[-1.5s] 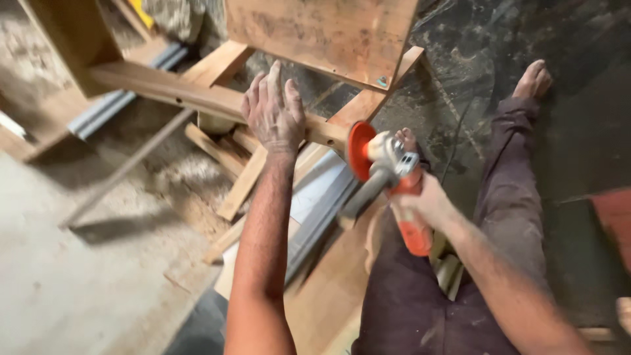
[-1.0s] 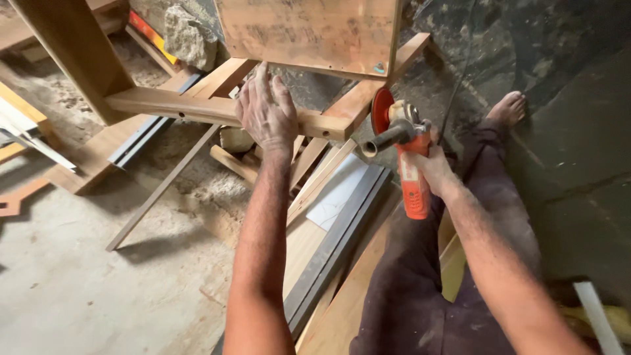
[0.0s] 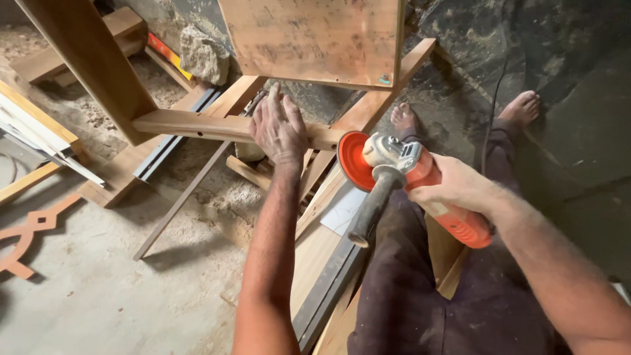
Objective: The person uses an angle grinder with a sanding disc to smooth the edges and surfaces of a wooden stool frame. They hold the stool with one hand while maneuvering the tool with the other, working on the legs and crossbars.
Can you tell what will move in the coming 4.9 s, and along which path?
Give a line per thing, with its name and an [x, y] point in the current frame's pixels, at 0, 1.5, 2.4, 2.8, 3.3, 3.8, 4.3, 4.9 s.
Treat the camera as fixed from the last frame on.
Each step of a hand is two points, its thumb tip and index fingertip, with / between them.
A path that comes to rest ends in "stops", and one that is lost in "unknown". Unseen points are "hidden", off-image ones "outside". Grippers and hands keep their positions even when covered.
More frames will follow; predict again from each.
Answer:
wooden stool frame: [281, 54] [276, 52] [251, 1] outside outside outside outside outside
orange angle grinder: [419, 173] [429, 154] [448, 171] [464, 170] [483, 155] [587, 180] outside outside
left hand: [288, 100]/[274, 84] [291, 100]/[279, 85] [307, 117]/[295, 86] [352, 58]/[332, 39] outside outside outside outside
right hand: [416, 194]/[408, 168] [423, 170]/[419, 157] [450, 170]/[437, 163] [462, 174]/[453, 162] [490, 158]/[466, 143] [603, 190]/[577, 160] outside outside

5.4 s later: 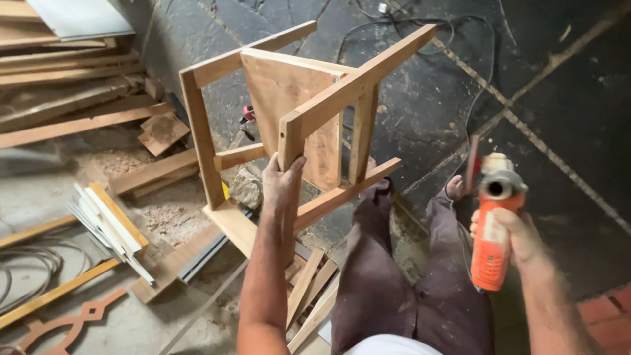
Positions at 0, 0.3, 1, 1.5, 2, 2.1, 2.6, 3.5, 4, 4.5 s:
wooden stool frame: [286, 118] [313, 113] [307, 105] [305, 107] [305, 106] [306, 106] [313, 106] [317, 98] [316, 97] [329, 94]
orange angle grinder: [496, 212] [485, 158] [409, 96] [401, 97] [389, 101] [393, 97] [418, 67] [426, 54] [420, 67] [461, 35]
left hand: [302, 160]/[295, 154] [332, 163]/[324, 156] [346, 152]/[336, 147] [347, 149]/[340, 146] [347, 150]/[339, 147] [348, 151]/[340, 148] [349, 152]/[338, 147] [307, 133]/[312, 154] [300, 137]/[306, 156] [304, 143]/[309, 166]
right hand: [497, 212]/[480, 211] [481, 169]/[473, 160] [411, 120]/[401, 89] [402, 118]/[396, 88] [393, 124]/[385, 93] [397, 119]/[392, 91] [414, 87]/[410, 67] [421, 72]/[421, 50] [416, 83]/[420, 60] [453, 51]/[457, 33]

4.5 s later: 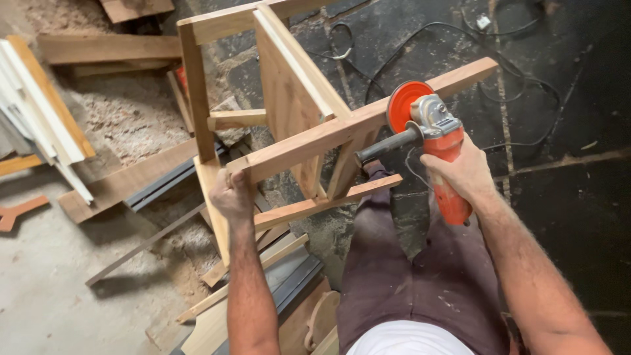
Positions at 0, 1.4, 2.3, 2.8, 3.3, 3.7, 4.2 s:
wooden stool frame: [294, 118] [321, 109] [283, 165] [259, 190] [255, 201] [259, 204] [267, 202]
orange angle grinder: [442, 146] [556, 185] [509, 189] [429, 203] [384, 194] stops
left hand: [239, 175]/[240, 180] [243, 175]/[245, 169] [225, 213]/[250, 207] [173, 253]/[204, 236] [168, 264]/[199, 248] [174, 263]/[205, 246] [177, 267]/[206, 250]
right hand: [424, 160]/[441, 136] [554, 183]/[544, 179] [504, 194]/[499, 191] [428, 214]/[423, 203] [386, 209]/[379, 199] [386, 205]/[385, 196] [386, 205]/[386, 196]

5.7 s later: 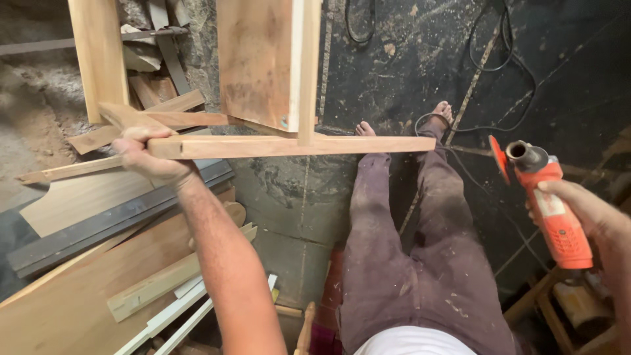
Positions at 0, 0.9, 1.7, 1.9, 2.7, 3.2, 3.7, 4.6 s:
wooden stool frame: [251, 74] [272, 64] [287, 67] [274, 66] [317, 22] [327, 5] outside outside
orange angle grinder: [544, 192] [532, 200] [530, 193] [520, 174] [453, 75] [450, 66] [449, 53] [452, 44]
left hand: [119, 151]/[151, 139] [190, 119]/[163, 97] [255, 162]/[250, 161] [256, 167]/[245, 163] outside outside outside outside
right hand: [542, 186]/[532, 194] [536, 195]/[518, 206] [538, 188]/[513, 193] [530, 169]/[502, 175] [447, 85]/[441, 64] [442, 81]/[441, 43] [444, 64]/[437, 46] [450, 50]/[442, 45]

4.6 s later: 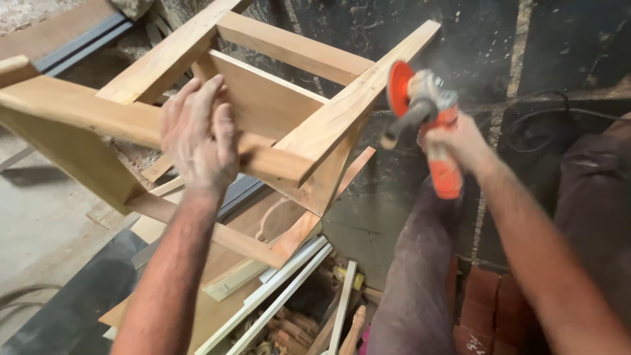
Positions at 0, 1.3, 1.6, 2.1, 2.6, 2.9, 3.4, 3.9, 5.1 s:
wooden stool frame: [251, 128] [262, 113] [264, 118] [252, 142] [224, 165] [223, 163] [230, 201] stops
orange angle grinder: [436, 123] [448, 93] [452, 93] [415, 156] [379, 266] [437, 271] [422, 248] [422, 257] [463, 282]
left hand: [225, 106]/[218, 79] [242, 123]/[237, 102] [242, 127]/[238, 107] [245, 126]/[238, 104] [241, 119]/[234, 97] [242, 116]/[223, 93] [244, 183]/[229, 168] [358, 271]/[370, 248] [367, 297]/[377, 275]
right hand: [430, 137]/[426, 121] [446, 87]/[439, 97] [448, 91]/[443, 95] [409, 163]/[405, 157] [373, 291]/[367, 240] [421, 289]/[424, 243] [409, 272]/[433, 226] [408, 276]/[431, 234] [440, 296]/[474, 266]

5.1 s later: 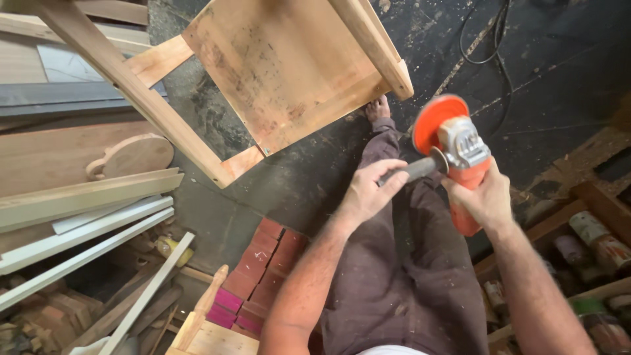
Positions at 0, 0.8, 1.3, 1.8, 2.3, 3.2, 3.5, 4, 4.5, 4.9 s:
wooden stool frame: [266, 64] [266, 64] [266, 64] [266, 64] [266, 64] [266, 64] [275, 79] [294, 105] [333, 115] [333, 115]
orange angle grinder: [465, 168] [445, 119] [479, 151] [436, 114] [442, 127] [482, 144] [469, 123] [492, 227] [513, 270] [490, 271]
left hand: [404, 177]/[402, 163] [381, 141]/[378, 124] [422, 163]/[417, 146] [361, 144]/[358, 130] [373, 153]/[368, 137] [328, 171]/[322, 159] [228, 178]/[198, 181] [233, 180]/[222, 179] [303, 203]/[305, 207] [348, 259]/[349, 257]
right hand: [447, 181]/[470, 157] [430, 138]/[441, 99] [462, 167]/[474, 137] [416, 137]/[441, 103] [425, 149]/[450, 117] [478, 146]/[466, 135] [467, 126]/[454, 121] [495, 223]/[478, 220] [516, 267]/[501, 263] [494, 274]/[480, 265]

